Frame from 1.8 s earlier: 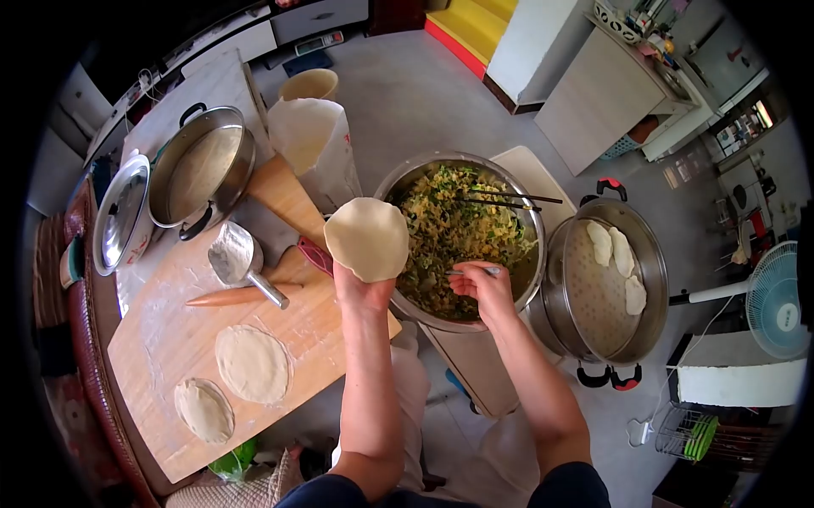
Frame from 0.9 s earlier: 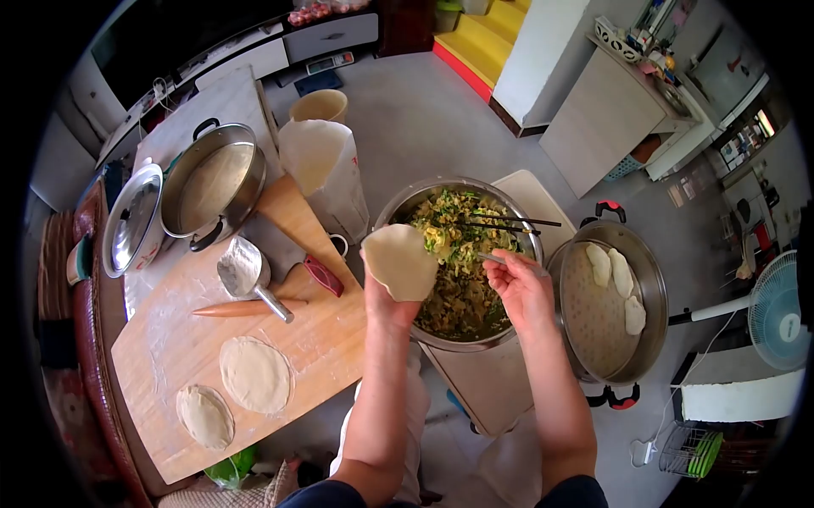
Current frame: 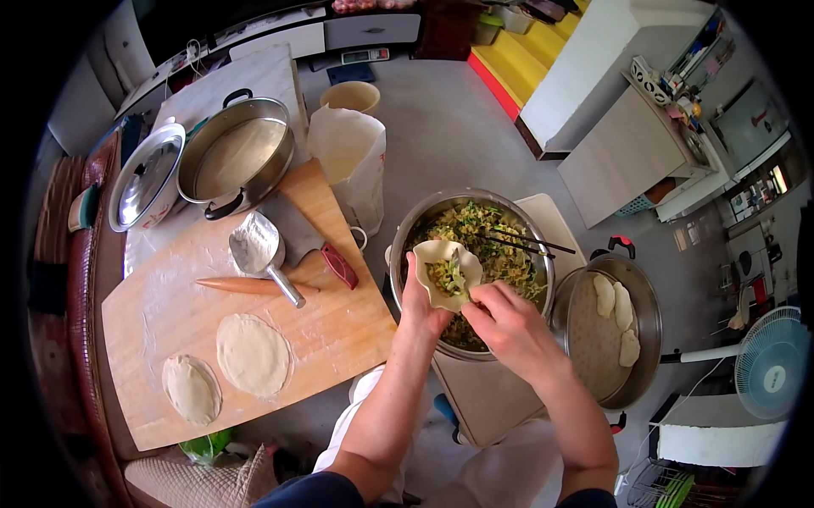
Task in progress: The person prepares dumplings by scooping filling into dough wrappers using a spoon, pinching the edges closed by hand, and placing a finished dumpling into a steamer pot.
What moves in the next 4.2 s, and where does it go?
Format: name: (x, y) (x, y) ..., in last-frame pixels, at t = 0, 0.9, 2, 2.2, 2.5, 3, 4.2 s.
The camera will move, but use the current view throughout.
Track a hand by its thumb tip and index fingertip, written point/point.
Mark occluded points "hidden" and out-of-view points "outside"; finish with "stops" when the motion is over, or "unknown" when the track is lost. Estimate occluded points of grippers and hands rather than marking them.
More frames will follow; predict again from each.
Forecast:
round dough wrapper: (446, 274) (411, 261) (440, 266) (447, 269) (443, 267) (427, 263) (418, 261)
metal spoon: (468, 292) (489, 316) (510, 263) (473, 282) (471, 292) (533, 307) (502, 302)
left hand: (410, 253)/(442, 238) (384, 243)/(405, 227) (400, 246)/(435, 229) (406, 248)/(443, 232) (401, 246)/(439, 229) (386, 246)/(421, 226) (377, 244)/(410, 223)
right hand: (486, 323)/(472, 307) (486, 311)/(478, 313) (536, 273)/(524, 262) (484, 307)/(480, 293) (481, 319)/(478, 306) (532, 305)/(528, 303) (514, 298)/(506, 296)

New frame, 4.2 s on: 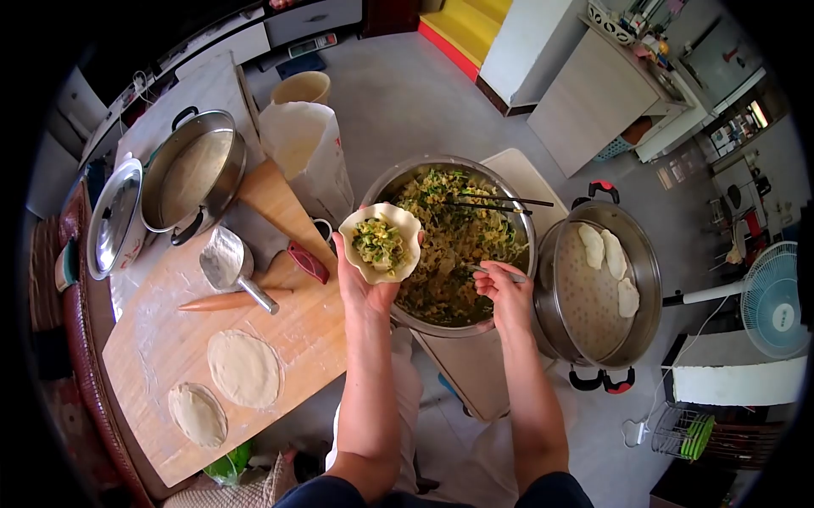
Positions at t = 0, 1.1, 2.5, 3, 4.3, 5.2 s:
round dough wrapper: (380, 243) (400, 243) (404, 245) (404, 245) (436, 256) (438, 261)
metal spoon: (481, 269) (441, 264) (435, 264) (447, 314) hidden hidden
left hand: (335, 234)/(364, 205) (352, 228)/(385, 202) (356, 227)/(392, 202) (357, 227)/(393, 203) (408, 227)/(452, 221) (415, 228)/(452, 231)
right hand: (493, 264)/(484, 262) (461, 294)/(455, 280) (457, 274)/(450, 267) (461, 323)/(448, 309) (457, 261)/(460, 256) (460, 253)/(471, 240)

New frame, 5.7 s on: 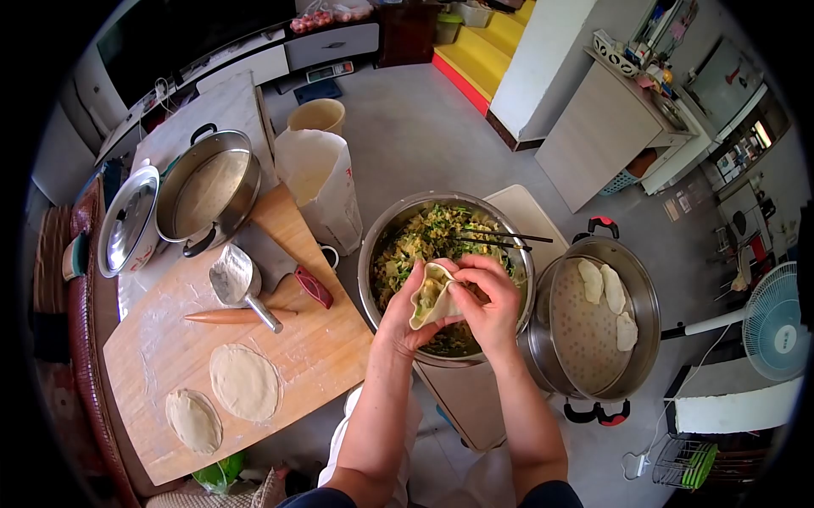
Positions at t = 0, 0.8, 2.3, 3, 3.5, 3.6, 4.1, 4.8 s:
round dough wrapper: (432, 295) (444, 282) (442, 280) (431, 276) stops
left hand: (412, 259)/(449, 264) (461, 302)/(463, 269) (455, 294)/(451, 258) (455, 289)/(449, 255) (451, 288)/(446, 252) (444, 287)/(440, 250) (436, 281)/(436, 247) (428, 278)/(434, 246)
right hand: (455, 285)/(461, 275) (473, 280)/(478, 273) (470, 268)/(471, 259) (460, 268)/(462, 263) (509, 232)/(513, 226) (505, 244)/(507, 239) (479, 291)/(486, 269) (490, 285)/(487, 276)

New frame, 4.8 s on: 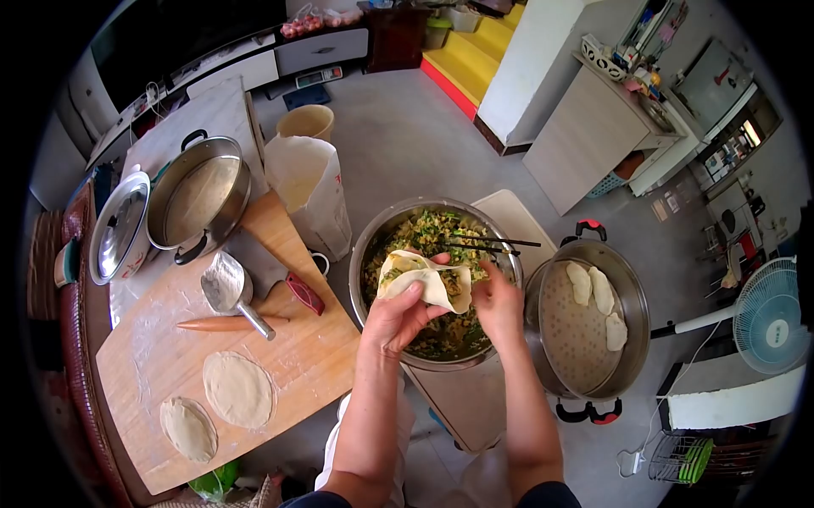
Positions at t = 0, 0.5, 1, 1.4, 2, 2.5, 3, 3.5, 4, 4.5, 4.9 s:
round dough wrapper: (425, 281) (423, 282) (418, 281) (418, 280) (428, 284) (425, 281) (420, 279) (423, 281) (421, 280) (414, 277) (405, 276)
right hand: (479, 289)/(476, 280) (471, 295)/(468, 284) (461, 291)/(455, 282) (460, 293)/(456, 283) (486, 296)/(486, 286) (445, 308)/(462, 295) (451, 292)/(462, 286) (457, 290)/(472, 271) (453, 291)/(464, 274) (445, 289)/(458, 266) (432, 288)/(448, 262)

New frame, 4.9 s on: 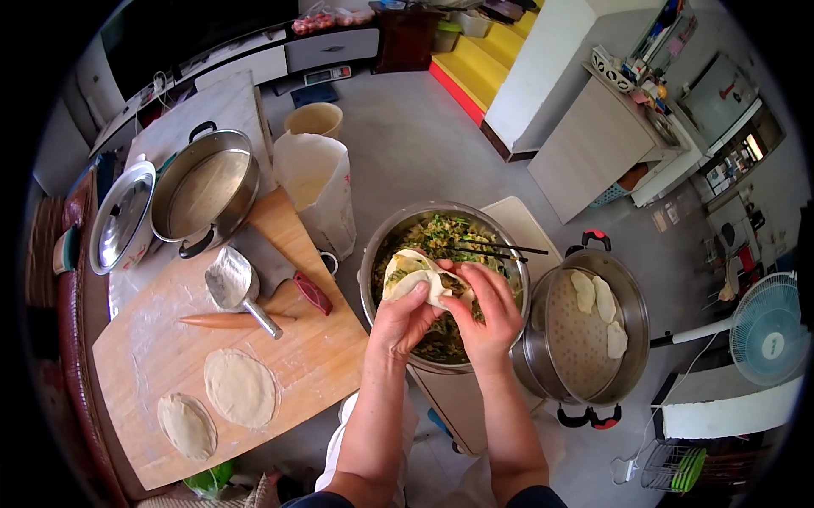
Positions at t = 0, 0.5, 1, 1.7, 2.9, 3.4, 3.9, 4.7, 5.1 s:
round dough wrapper: (422, 279) (399, 277) (376, 274) (404, 274) (445, 284) (446, 285) (448, 285) (459, 290) (462, 292)
left hand: (423, 285)/(430, 256) (406, 279)/(416, 255) (380, 275)/(388, 254) (409, 279)/(415, 252) (453, 293)/(444, 256) (454, 296)/(443, 256) (462, 297)/(451, 259) (474, 308)/(471, 272) (474, 297)/(477, 272)
right hand: (449, 292)/(467, 268) (260, 288)/(249, 281) (233, 296)/(235, 294) (402, 249)/(403, 229) (474, 294)/(483, 282) (475, 296)/(484, 283) (474, 293)/(482, 282) (478, 295)/(489, 277) (483, 293)/(489, 283)

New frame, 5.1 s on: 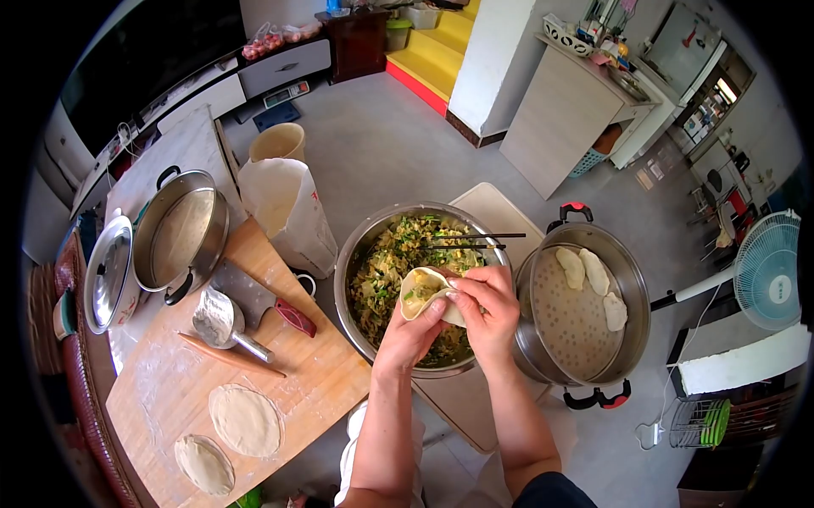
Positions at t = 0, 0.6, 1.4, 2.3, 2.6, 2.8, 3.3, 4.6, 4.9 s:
round dough wrapper: (430, 296) (430, 297) (425, 295) (419, 294) (421, 292) (435, 295) (459, 299) (495, 305) (490, 305)
left hand: (442, 300)/(444, 272) (439, 305)/(433, 269) (416, 298)/(409, 264) (393, 294)/(390, 263) (409, 293)/(400, 261) (433, 295)/(421, 265) (469, 310)/(441, 272) (473, 317)/(455, 287) (468, 310)/(446, 278)
right hand: (453, 293)/(456, 283) (450, 296)/(454, 278) (478, 301)/(489, 273) (462, 312)/(473, 291) (450, 322)/(461, 275) (443, 332)/(438, 274) (468, 308)/(459, 267) (504, 315)/(485, 277) (502, 315)/(484, 277)

